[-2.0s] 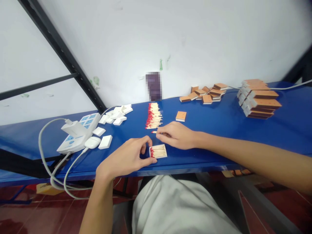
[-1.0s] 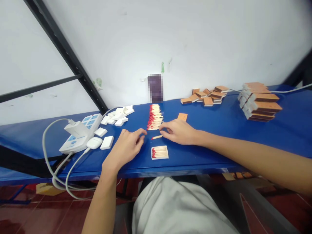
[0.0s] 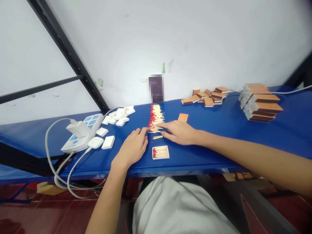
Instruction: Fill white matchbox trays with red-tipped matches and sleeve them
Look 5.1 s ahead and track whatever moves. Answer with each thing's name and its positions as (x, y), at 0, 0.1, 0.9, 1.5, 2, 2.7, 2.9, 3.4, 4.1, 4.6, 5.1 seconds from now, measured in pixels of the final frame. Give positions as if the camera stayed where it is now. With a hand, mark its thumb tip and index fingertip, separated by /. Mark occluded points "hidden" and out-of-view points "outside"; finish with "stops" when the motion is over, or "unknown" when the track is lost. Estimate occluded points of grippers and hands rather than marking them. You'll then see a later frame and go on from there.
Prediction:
right hand: (162, 132)/(156, 126) (162, 132)/(156, 127) (162, 134)/(155, 130) (159, 129)/(159, 130) (159, 131)/(159, 132) (165, 128)/(165, 129) (166, 129)/(165, 129) (162, 129)/(163, 131) (159, 126)/(161, 128) (167, 136)/(168, 135) (166, 134)/(167, 133)

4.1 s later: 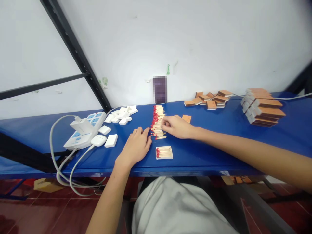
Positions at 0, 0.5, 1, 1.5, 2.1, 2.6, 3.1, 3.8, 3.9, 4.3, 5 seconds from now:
left hand: (150, 136)/(150, 128) (150, 136)/(150, 129) (150, 135)/(152, 133) (150, 135)/(151, 138) (150, 135)/(150, 139) (151, 136)/(154, 138) (153, 136)/(150, 138) (149, 136)/(152, 134) (149, 136)/(151, 135) (148, 137)/(150, 132) (149, 136)/(149, 128)
right hand: (162, 127)/(164, 129) (170, 137)/(171, 136) (169, 134)/(170, 134) (165, 134)/(167, 135) (161, 133)/(167, 135) (162, 137)/(167, 134) (166, 134)/(167, 134) (162, 140)/(170, 137) (162, 137)/(170, 137) (162, 138)/(170, 137) (169, 134)/(168, 132)

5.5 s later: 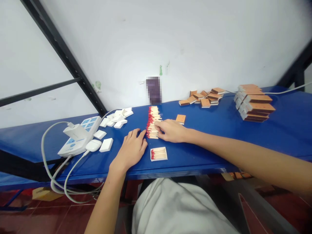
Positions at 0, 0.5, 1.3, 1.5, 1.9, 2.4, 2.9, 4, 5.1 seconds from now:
left hand: (145, 139)/(146, 130) (153, 138)/(145, 126) (153, 139)/(144, 127) (147, 137)/(144, 127) (141, 141)/(142, 144) (152, 153)/(153, 147) (156, 162)/(154, 154) (146, 145)/(151, 140) (147, 145)/(151, 141)
right hand: (161, 132)/(160, 132) (161, 127)/(160, 127) (159, 126)/(160, 128) (161, 126)/(163, 129) (166, 123)/(163, 122) (159, 137)/(157, 139) (160, 140)/(159, 144) (157, 136)/(153, 137) (156, 135)/(157, 137)

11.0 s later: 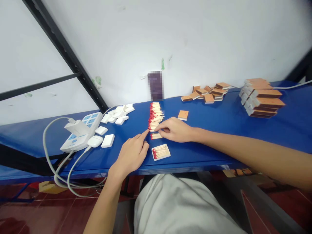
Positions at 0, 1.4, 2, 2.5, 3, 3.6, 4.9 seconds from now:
left hand: (146, 140)/(149, 130) (146, 141)/(151, 134) (148, 140)/(152, 134) (149, 141)/(152, 133) (149, 140)/(153, 134) stops

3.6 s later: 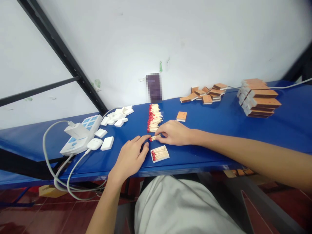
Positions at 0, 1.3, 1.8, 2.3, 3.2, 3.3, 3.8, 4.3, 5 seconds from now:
left hand: (148, 143)/(152, 136) (147, 143)/(153, 137) (147, 143)/(153, 137) (150, 142)/(153, 140) (153, 139)/(152, 142) (153, 139)/(152, 143) (154, 138)/(152, 143) (155, 139)/(153, 143) (153, 137)/(153, 140)

